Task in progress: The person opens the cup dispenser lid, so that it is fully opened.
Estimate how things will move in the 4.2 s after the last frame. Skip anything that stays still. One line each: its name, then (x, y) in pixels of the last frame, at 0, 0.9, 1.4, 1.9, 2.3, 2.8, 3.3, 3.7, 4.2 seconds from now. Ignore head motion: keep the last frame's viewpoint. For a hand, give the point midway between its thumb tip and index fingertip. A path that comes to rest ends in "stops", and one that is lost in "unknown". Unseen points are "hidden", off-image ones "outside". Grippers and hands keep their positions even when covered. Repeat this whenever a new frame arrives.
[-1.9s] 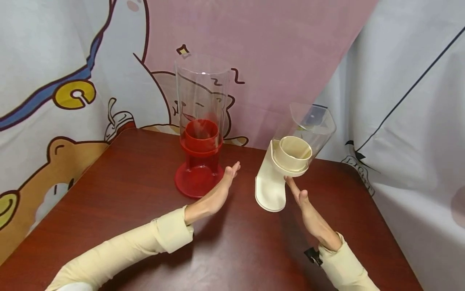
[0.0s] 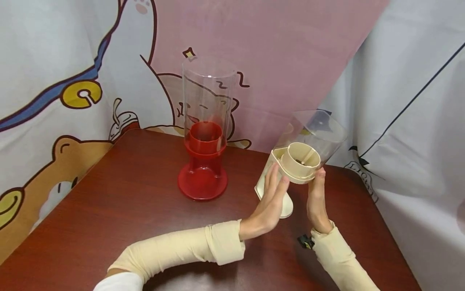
cream cup dispenser base: (287, 176) (292, 176) (289, 176) (285, 186) (273, 208) (269, 214) (270, 214) (270, 214) (273, 218)
clear D-shaped dispenser cover: (311, 143) (313, 144) (311, 143) (306, 154) (294, 173) (294, 181) (295, 180) (295, 180) (301, 185)
left hand: (286, 166) (286, 164) (286, 148) (290, 166) (276, 191) (269, 204) stops
right hand: (325, 161) (328, 164) (322, 155) (304, 170) unknown

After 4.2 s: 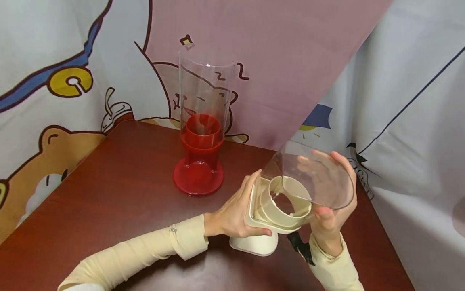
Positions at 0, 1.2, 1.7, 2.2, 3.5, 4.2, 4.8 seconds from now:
cream cup dispenser base: (272, 215) (274, 217) (274, 217) (274, 216) (275, 217) (275, 214) (296, 177)
clear D-shaped dispenser cover: (305, 183) (339, 157) (336, 172) (337, 178) (344, 179) stops
left hand: (271, 202) (274, 206) (275, 206) (274, 206) (259, 180) (265, 180) (289, 150)
right hand: (331, 178) (364, 141) (355, 161) (353, 168) (301, 179) (310, 189) (326, 163)

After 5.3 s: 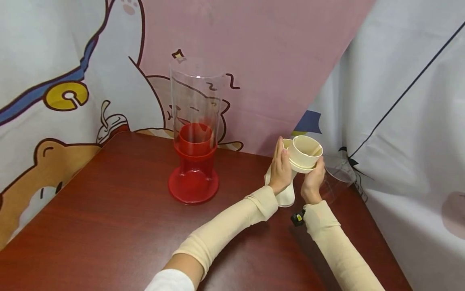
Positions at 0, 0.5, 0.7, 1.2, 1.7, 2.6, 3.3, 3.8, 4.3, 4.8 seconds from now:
cream cup dispenser base: (296, 167) (295, 167) (292, 167) (277, 175) stops
red cup dispenser base: (194, 163) (194, 163) (194, 163) (194, 163) (194, 163) (194, 163) (194, 164) (200, 170) (198, 172) (203, 177)
clear cylindrical dispenser cover: (196, 107) (196, 107) (196, 107) (196, 107) (196, 107) (196, 107) (197, 108) (204, 114) (203, 114) (210, 119)
left hand: (288, 144) (289, 142) (283, 142) (252, 170) (212, 189) (156, 155) (176, 133) (188, 157) (181, 137) (197, 161)
right hand: (323, 154) (323, 152) (328, 149) (339, 175) (328, 194) (259, 161) (227, 141) (225, 133) (232, 149) (231, 141)

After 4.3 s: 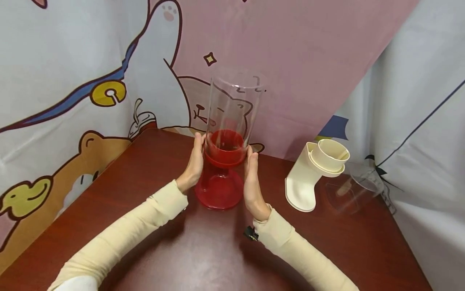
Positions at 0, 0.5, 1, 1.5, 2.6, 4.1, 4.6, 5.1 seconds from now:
red cup dispenser base: (222, 170) (227, 175) (226, 175) (229, 181) (244, 234) (244, 229) stops
clear cylindrical dispenser cover: (232, 114) (240, 119) (241, 118) (244, 124) (273, 173) (271, 164) (293, 176) (290, 123)
left hand: (208, 136) (223, 159) (219, 148) (230, 164) (244, 226) (245, 219) stops
right hand: (258, 149) (257, 141) (272, 109) (264, 115) (312, 147) (299, 129) (322, 170) (330, 66)

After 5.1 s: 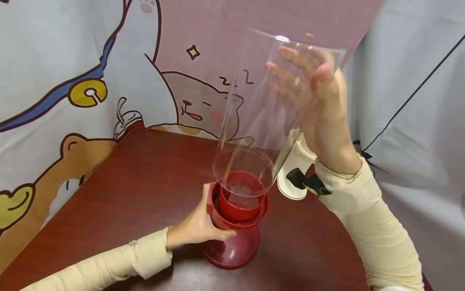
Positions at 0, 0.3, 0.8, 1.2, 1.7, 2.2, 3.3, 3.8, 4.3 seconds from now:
red cup dispenser base: (236, 219) (235, 219) (235, 219) (235, 218) (235, 219) (235, 219) (229, 217) (224, 218) (211, 213)
clear cylindrical dispenser cover: (272, 113) (272, 85) (252, 124) (246, 145) (242, 148) stops
left hand: (236, 210) (236, 210) (235, 209) (236, 209) (236, 208) (236, 208) (213, 178) (206, 179) (199, 175)
right hand: (310, 54) (311, 35) (275, 95) (261, 119) (256, 131) (276, 136) (250, 174) (255, 179) (239, 185)

